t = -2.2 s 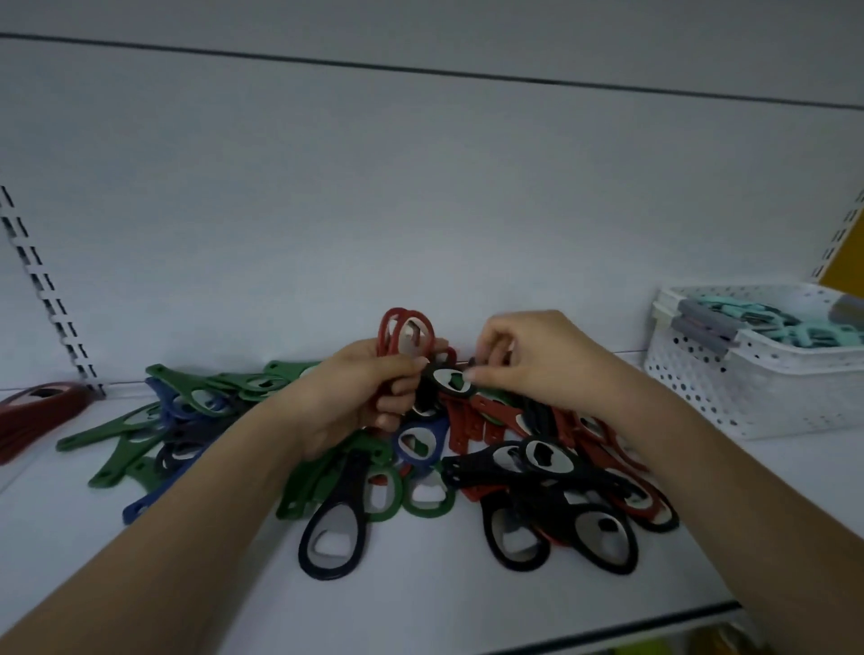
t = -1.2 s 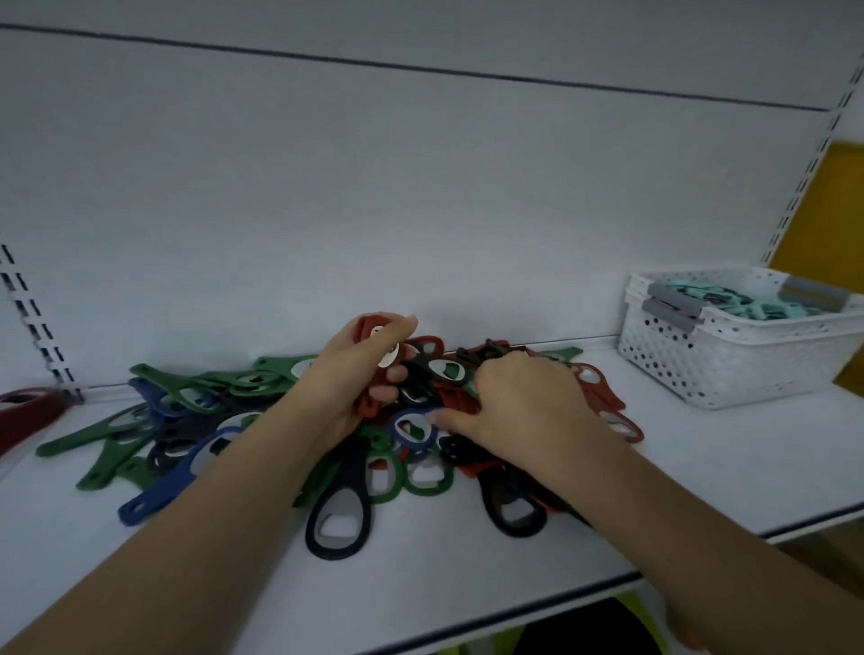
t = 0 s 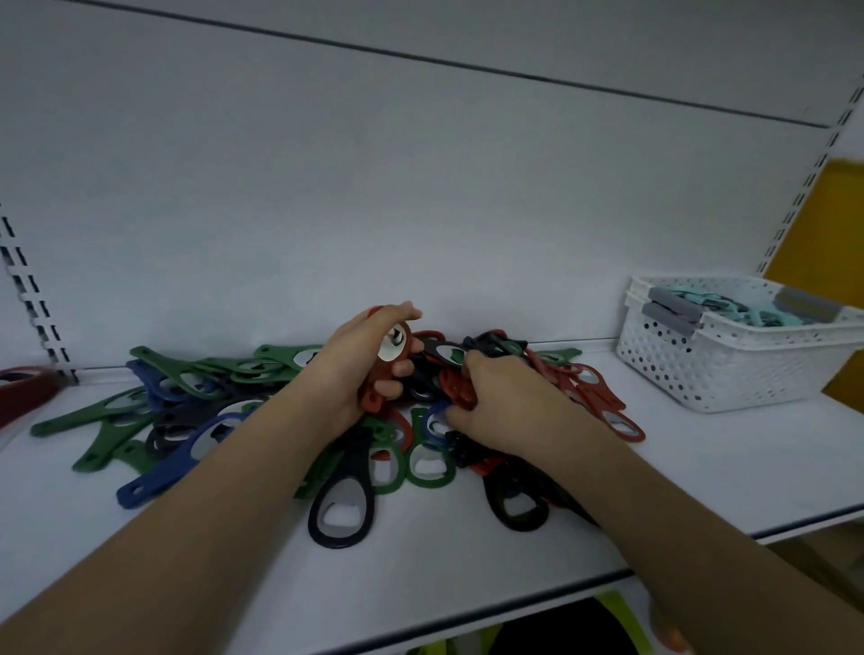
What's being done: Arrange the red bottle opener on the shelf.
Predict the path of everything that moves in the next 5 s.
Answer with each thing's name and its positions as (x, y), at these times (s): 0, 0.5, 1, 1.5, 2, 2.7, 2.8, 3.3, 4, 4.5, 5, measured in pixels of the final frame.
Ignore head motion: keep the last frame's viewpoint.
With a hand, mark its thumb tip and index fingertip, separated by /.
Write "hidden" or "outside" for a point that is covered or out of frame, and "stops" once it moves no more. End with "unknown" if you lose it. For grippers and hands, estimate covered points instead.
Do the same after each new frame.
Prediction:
stack of red bottle openers: (386, 355) (385, 356) (382, 362) (395, 340) (384, 350) (376, 349) (374, 350) (387, 354) (369, 349) (343, 315) (389, 329)
red bottle opener: (456, 385) (450, 346) (443, 299) (406, 335) (448, 294) hidden hidden hidden hidden hidden hidden
red bottle opener: hidden hidden hidden hidden hidden (461, 346) (468, 337) (445, 296) hidden hidden hidden
red bottle opener: hidden hidden hidden hidden hidden hidden hidden (394, 427) (394, 427) (399, 408) (432, 315)
left hand: (416, 309)/(424, 320) (399, 294)/(422, 318) (376, 298)/(414, 327) (396, 300)/(393, 303) (393, 307)/(392, 291) (410, 339)/(406, 306) (410, 336)/(407, 307) (404, 309)/(408, 300) (412, 313)/(399, 295) (373, 301)/(345, 268) (430, 342)/(408, 283)
right hand: (442, 404)/(464, 381) (468, 373)/(453, 357) (443, 308)/(444, 308) (399, 338)/(397, 298) (462, 293)/(450, 262) (477, 356)/(485, 343) (476, 345)/(486, 341) (447, 306)/(443, 317) (431, 302)/(424, 311) (403, 394)/(428, 410) (419, 268)/(432, 289)

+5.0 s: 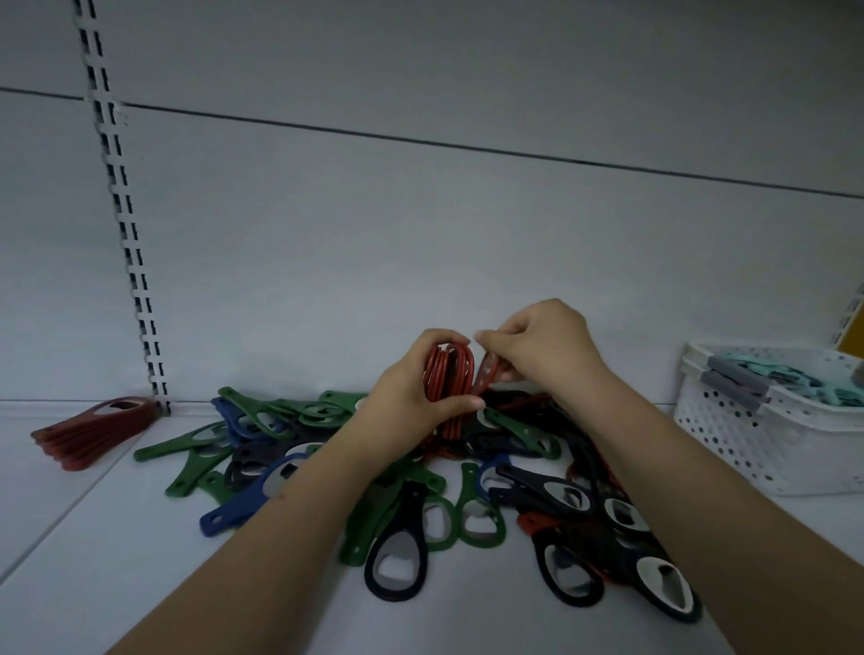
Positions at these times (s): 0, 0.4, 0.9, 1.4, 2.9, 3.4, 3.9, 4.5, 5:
stack of red bottle openers: (448, 385) (431, 377) (85, 449) outside (14, 500) (9, 505) (9, 505) (13, 499) (4, 501)
left hand: (484, 399)/(466, 342) (462, 371)/(453, 332) (177, 425)/(141, 425) (47, 517)/outside (131, 431)/(53, 431) (145, 422)/(96, 412) (92, 449)/outside outside (81, 412)/(24, 410)
right hand: (476, 328)/(487, 348) (491, 311)/(477, 346) (260, 351)/(259, 403) (148, 448)/(184, 476) (183, 450)/(189, 478) (196, 458)/(212, 483) (197, 465)/(216, 481) (202, 473)/(218, 488) (204, 443)/(207, 462)

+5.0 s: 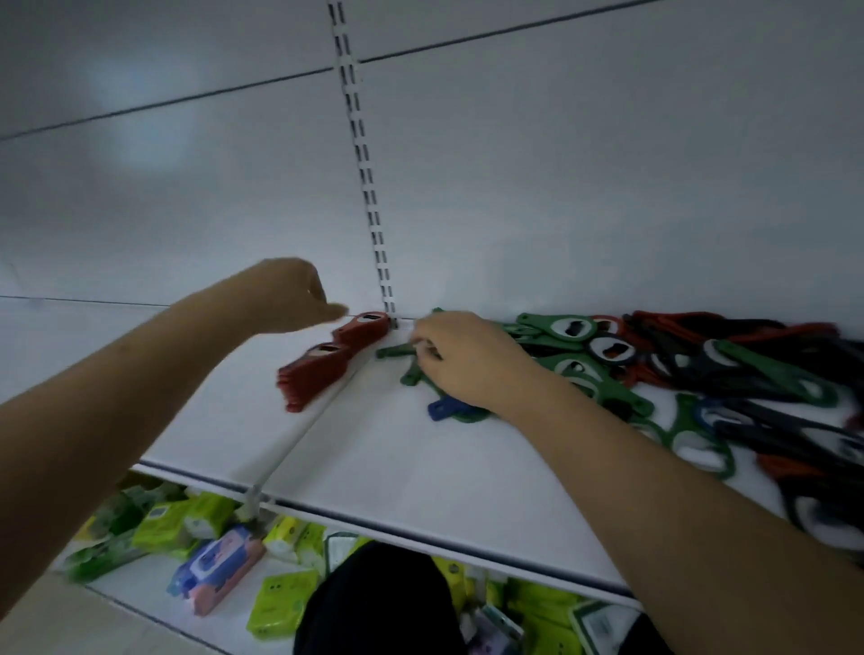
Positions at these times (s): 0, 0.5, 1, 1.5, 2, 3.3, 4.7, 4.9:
stack of red bottle openers: hidden hidden (648, 350) (629, 351) (664, 305) (664, 270) (612, 313) (597, 325)
left hand: (346, 316)/(316, 313) (619, 336)/(612, 308) (565, 354)/(593, 348) (655, 391)/(604, 335) (645, 372)/(600, 352) (557, 255)/(560, 280) (603, 270)/(668, 321) (614, 264)/(662, 311)
right hand: (424, 345)/(426, 362) (633, 267)/(612, 266) (657, 373)/(641, 333) (639, 385)/(652, 341) (658, 284)/(672, 297) (675, 237)/(663, 227) (623, 260)/(618, 252) (612, 266)/(598, 251)

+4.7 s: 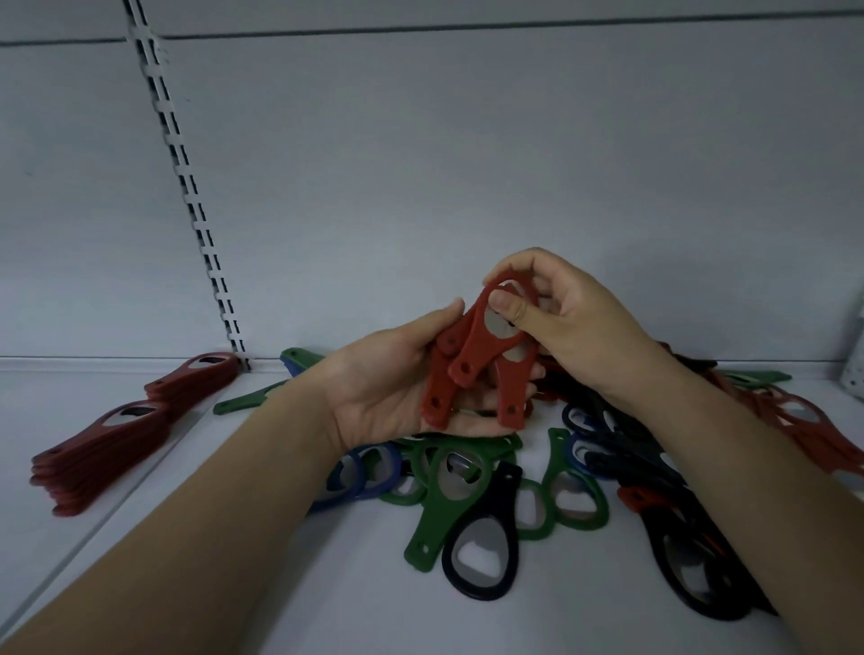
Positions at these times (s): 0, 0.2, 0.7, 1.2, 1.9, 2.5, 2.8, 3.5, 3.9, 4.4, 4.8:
stack of red bottle openers: (483, 351) (469, 364) (440, 359) (432, 349) (414, 348) (412, 380) (428, 400) (415, 367) (418, 372) (436, 379) (364, 335)
pair of red bottle openers: hidden hidden (524, 373) (517, 373) (505, 338) (480, 345) (482, 375) hidden hidden hidden hidden
red bottle opener: hidden hidden hidden hidden hidden hidden hidden (508, 345) (486, 362) (473, 330) hidden
black bottle opener: hidden hidden hidden hidden hidden hidden hidden (537, 325) (554, 322) (554, 389) (554, 389)
left hand: (472, 304)/(537, 359) (482, 298)/(531, 348) (456, 299)/(463, 310) (450, 324)/(456, 297) (454, 311)/(449, 302) (453, 286)/(501, 372) (487, 377)/(509, 407) (476, 302)/(470, 341) (471, 349)/(475, 342) (505, 353)/(498, 313) (402, 311)/(378, 249)
right hand: (490, 293)/(485, 284) (481, 300)/(467, 282) (503, 366)/(511, 325) (535, 374)/(534, 361) (519, 350)/(523, 336) (498, 365)/(481, 339) (486, 393)/(481, 375) (512, 365)/(522, 351) (519, 349)/(545, 354) (508, 306)/(486, 301) (484, 306)/(467, 318)

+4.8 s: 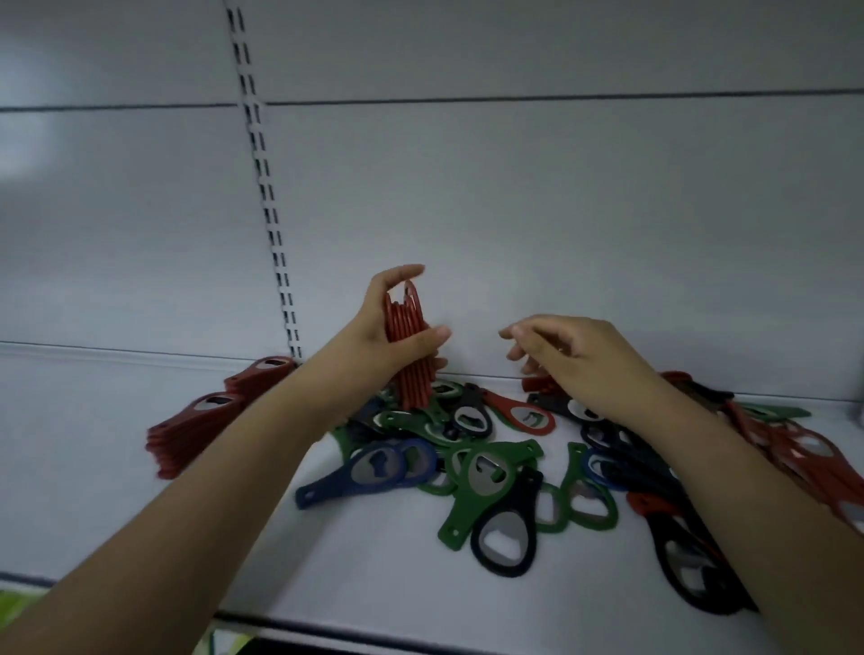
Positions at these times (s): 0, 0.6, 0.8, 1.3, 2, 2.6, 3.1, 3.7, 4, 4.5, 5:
stack of red bottle openers: (409, 348) (279, 424) (182, 434) (121, 506) (137, 504) (146, 493) stops
bunch of red bottle openers: (521, 413) (521, 413) (521, 413) (521, 413) (521, 413) (521, 413) (521, 413) (536, 426) (538, 422) (531, 410) (501, 324)
left hand: (447, 330)/(430, 277) (303, 453)/(288, 374) (185, 458)/(170, 389) (145, 524)/(74, 496) (166, 502)/(115, 482) (243, 409)/(208, 354) (524, 413)/(525, 376) (522, 415)/(527, 410) (546, 433)/(540, 414) (528, 416)/(518, 414) (499, 318)/(495, 327)
right hand: (517, 329)/(500, 339) (354, 397)/(357, 398) (256, 438)/(262, 417) (251, 464)/(256, 419) (249, 457)/(254, 430) (320, 314)/(319, 324) (585, 363)/(573, 357) (583, 391)/(576, 387) (558, 404)/(557, 391) (565, 417)/(553, 393) (568, 414)/(558, 396)

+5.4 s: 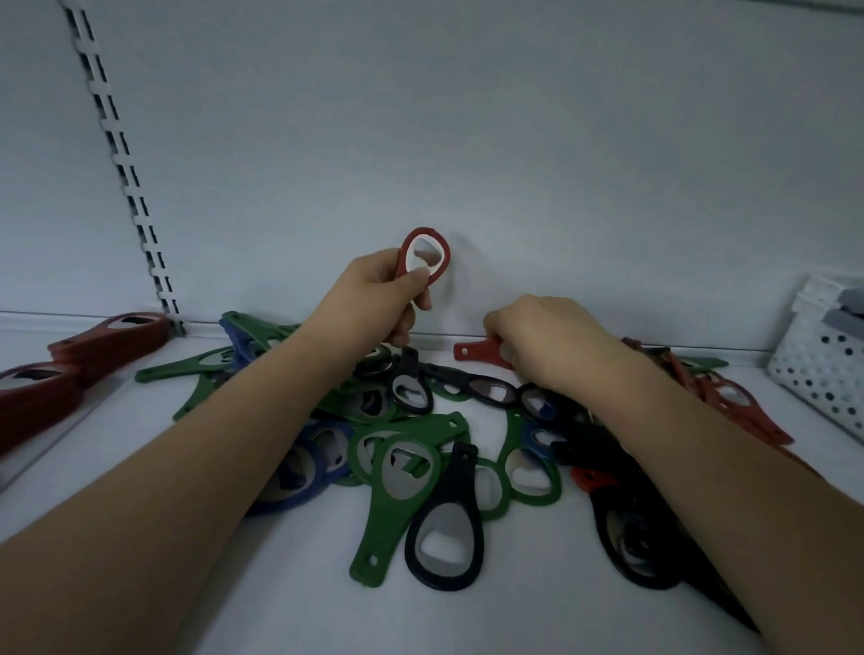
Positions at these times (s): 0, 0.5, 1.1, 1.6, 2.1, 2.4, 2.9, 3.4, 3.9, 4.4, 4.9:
bunch of red bottle openers: (420, 267) (419, 280) (423, 305) (445, 318) (467, 325) (464, 317) (428, 304) (444, 328) (431, 329) (460, 337) (505, 370)
pair of red bottle openers: (483, 352) (551, 275) (514, 290) (459, 315) (482, 332) (491, 316) (434, 306) (455, 311) hidden hidden hidden
left hand: (417, 274)/(431, 283) (438, 291)/(449, 296) (466, 330)/(464, 323) (462, 292)/(485, 321) (483, 336)/(493, 334) (467, 294)/(490, 323) (446, 285)/(466, 295) (483, 345)/(489, 344) (488, 281)/(487, 330) (518, 336)/(511, 286) (558, 365)/(568, 313)
right hand: (516, 337)/(504, 336) (533, 248)/(531, 232) (535, 254)/(522, 250) (472, 318)/(478, 336) (473, 275)/(477, 273) (495, 276)/(501, 267) (451, 295)/(455, 284) (460, 312)/(460, 290) (526, 254)/(513, 259) (527, 240)/(525, 244) (706, 533)/(668, 435)

